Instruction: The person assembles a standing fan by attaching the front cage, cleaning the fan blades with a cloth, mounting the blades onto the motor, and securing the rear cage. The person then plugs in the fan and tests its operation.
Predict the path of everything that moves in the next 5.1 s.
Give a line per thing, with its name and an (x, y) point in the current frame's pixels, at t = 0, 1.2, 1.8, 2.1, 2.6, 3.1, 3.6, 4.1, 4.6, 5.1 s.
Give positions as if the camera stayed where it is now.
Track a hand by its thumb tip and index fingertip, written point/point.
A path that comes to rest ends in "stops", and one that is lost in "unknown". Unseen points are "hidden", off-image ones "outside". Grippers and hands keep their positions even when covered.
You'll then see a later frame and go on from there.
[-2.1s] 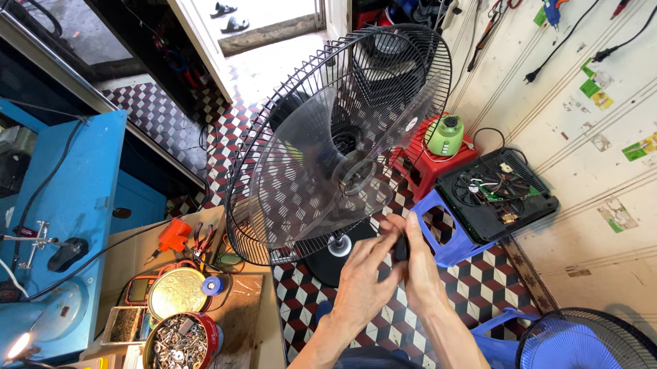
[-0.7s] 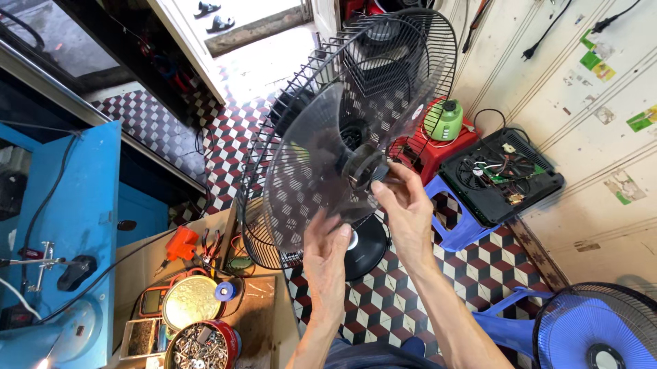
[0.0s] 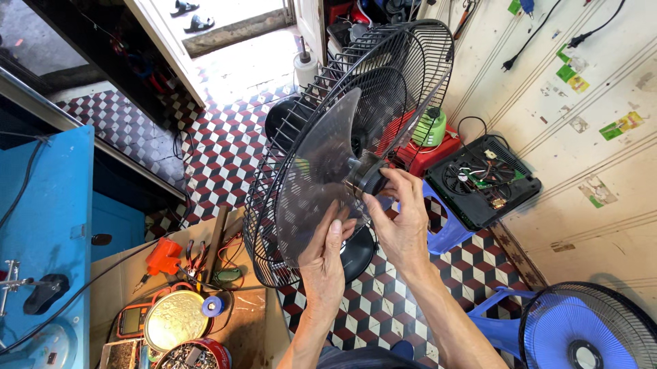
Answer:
black blade locking cap: (376, 180) (374, 175) (371, 172) (374, 175) (374, 175) (371, 174) (371, 172) (367, 177) (359, 175) (371, 173)
translucent fan blade: (354, 167) (352, 164) (351, 162) (353, 164) (357, 164) (349, 163) (349, 162) (348, 165) (336, 159) (350, 163)
black standing fan with rear cage: (339, 138) (341, 136) (340, 132) (341, 138) (332, 139) (333, 139) (332, 137) (330, 134) (309, 140) (327, 133)
left hand: (335, 224)/(336, 202) (336, 222)/(338, 201) (336, 220)/(333, 199) (337, 222)/(334, 198) (345, 203)/(346, 182) (334, 225)/(332, 200) (334, 219)/(332, 196) (334, 213)/(335, 188) (331, 210)/(329, 188) (338, 211)/(337, 186)
right hand: (367, 197)/(384, 169) (392, 207)/(400, 171) (387, 174)/(381, 180) (372, 185)/(383, 172) (373, 200)/(384, 168) (373, 176)/(373, 180) (366, 181)/(377, 174) (363, 183)/(380, 171) (358, 184)/(380, 169) (368, 178)/(381, 170)

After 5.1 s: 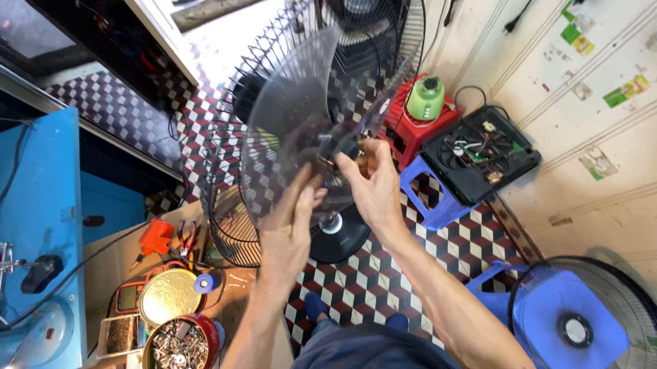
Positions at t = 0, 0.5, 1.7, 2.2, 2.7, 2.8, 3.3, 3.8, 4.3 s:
black blade locking cap: (348, 151) (355, 150) (329, 163) stops
translucent fan blade: (324, 141) (331, 142) (318, 153) stops
black standing fan with rear cage: (303, 111) (306, 115) (298, 129) stops
black power cord with plug: hidden hidden hidden hidden hidden hidden (334, 194) (398, 207) (412, 202)
left hand: (306, 191)/(306, 165) (312, 190)/(314, 166) (297, 207)/(279, 182) (374, 238)/(372, 228) (353, 195)/(345, 196) (350, 191)/(344, 193) (349, 193)/(344, 196) (389, 198)/(391, 203) (373, 188)/(380, 184)
right hand: (341, 156)/(356, 147) (348, 156)/(363, 153) (449, 219)/(449, 213) (461, 224)/(458, 224) (437, 192)/(434, 198) (438, 191)/(435, 196) (446, 194)/(442, 200) (442, 209)/(435, 202) (430, 201)/(431, 208)

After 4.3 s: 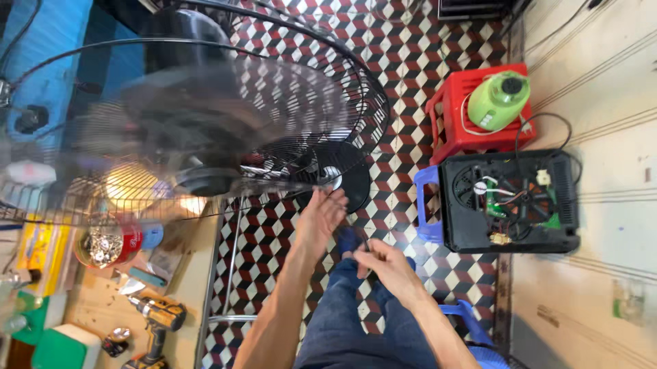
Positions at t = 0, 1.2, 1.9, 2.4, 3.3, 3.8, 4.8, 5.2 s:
black power cord with plug: (347, 238) (409, 140) (436, 165) (416, 168) outside outside outside outside
left hand: (320, 198)/(336, 196) (301, 246)/(298, 243) (436, 141)/(447, 148) (431, 127)/(433, 150) (405, 133)/(399, 130) outside outside outside
right hand: (358, 253)/(357, 258) (391, 141)/(388, 154) (426, 175)/(412, 184) (417, 174)/(399, 174) outside outside outside outside

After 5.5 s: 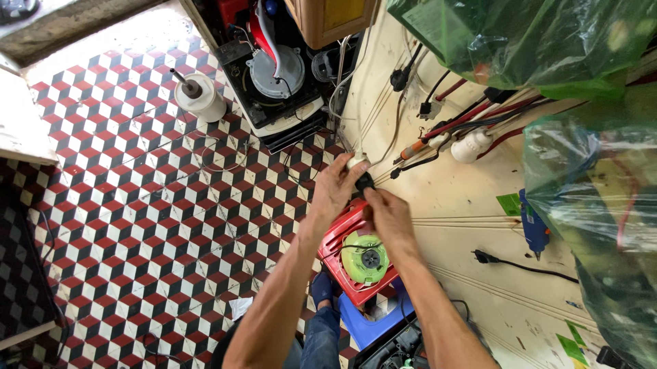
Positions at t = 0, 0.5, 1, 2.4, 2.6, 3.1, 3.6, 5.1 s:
black power cord with plug: (364, 181) (351, 129) hidden hidden hidden hidden hidden hidden
white extension socket: (357, 163) (335, 122) hidden hidden hidden hidden hidden hidden
left hand: (364, 168)/(358, 160) (335, 215)/(325, 207) outside outside outside outside outside outside
right hand: (368, 194)/(367, 202) outside/(430, 358) outside outside outside outside outside outside

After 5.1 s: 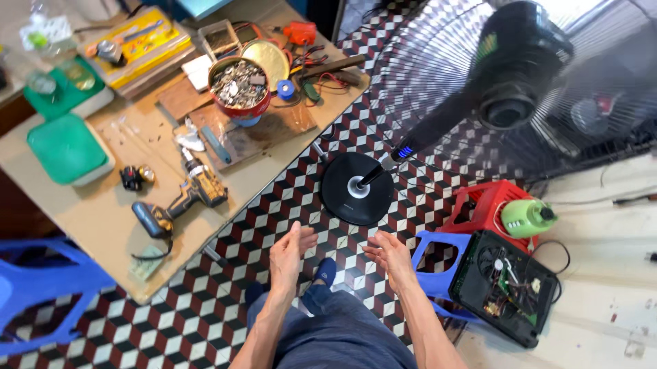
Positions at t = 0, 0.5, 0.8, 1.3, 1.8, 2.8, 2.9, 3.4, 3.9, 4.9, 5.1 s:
left hand: (297, 226)/(310, 230) (310, 225)/(322, 233) (307, 235)/(318, 239) (302, 237)/(314, 237) (296, 239)/(311, 239) (323, 211)/(339, 221) (323, 209)/(343, 221) (319, 210)/(341, 225) (325, 211)/(348, 221) (329, 205)/(351, 218) (342, 202)/(360, 215)
right hand: (379, 234)/(376, 232) (388, 257)/(367, 252) (392, 282)/(365, 266) (402, 290)/(374, 271) (393, 291)/(366, 271) (408, 273)/(381, 266) (411, 269)/(384, 262) (427, 255)/(402, 252) (422, 251)/(401, 250) (409, 232)/(394, 235) (405, 229)/(392, 233)

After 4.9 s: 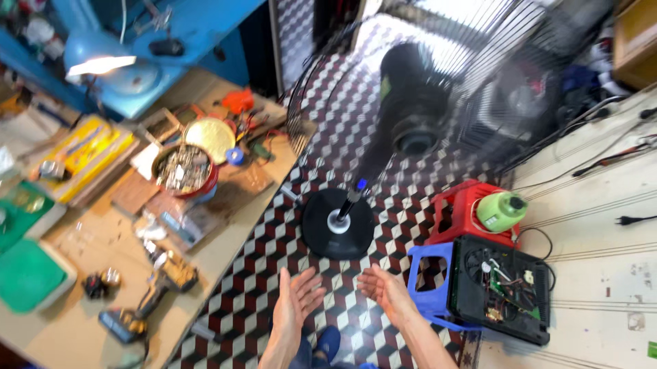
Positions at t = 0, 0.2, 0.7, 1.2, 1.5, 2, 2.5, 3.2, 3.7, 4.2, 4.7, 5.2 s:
left hand: (284, 270)/(314, 272) (297, 261)/(322, 266) (278, 289)/(298, 277) (289, 331)/(306, 319) (288, 335)/(304, 323) (288, 334)/(303, 322) (287, 334)/(302, 320) (289, 334)/(302, 322) (288, 336)/(302, 325) (289, 338)/(302, 327) (291, 338)/(304, 327) (287, 335)/(300, 324)
right hand: (376, 266)/(365, 272) (371, 263)/(363, 270) (368, 235)/(366, 238) (347, 209)/(355, 203) (348, 210)/(356, 199) (344, 209)/(351, 199) (343, 209)/(351, 196) (345, 206)/(358, 192) (346, 206)/(360, 193) (347, 209)/(357, 194) (346, 210)/(356, 195) (332, 258)/(344, 235)

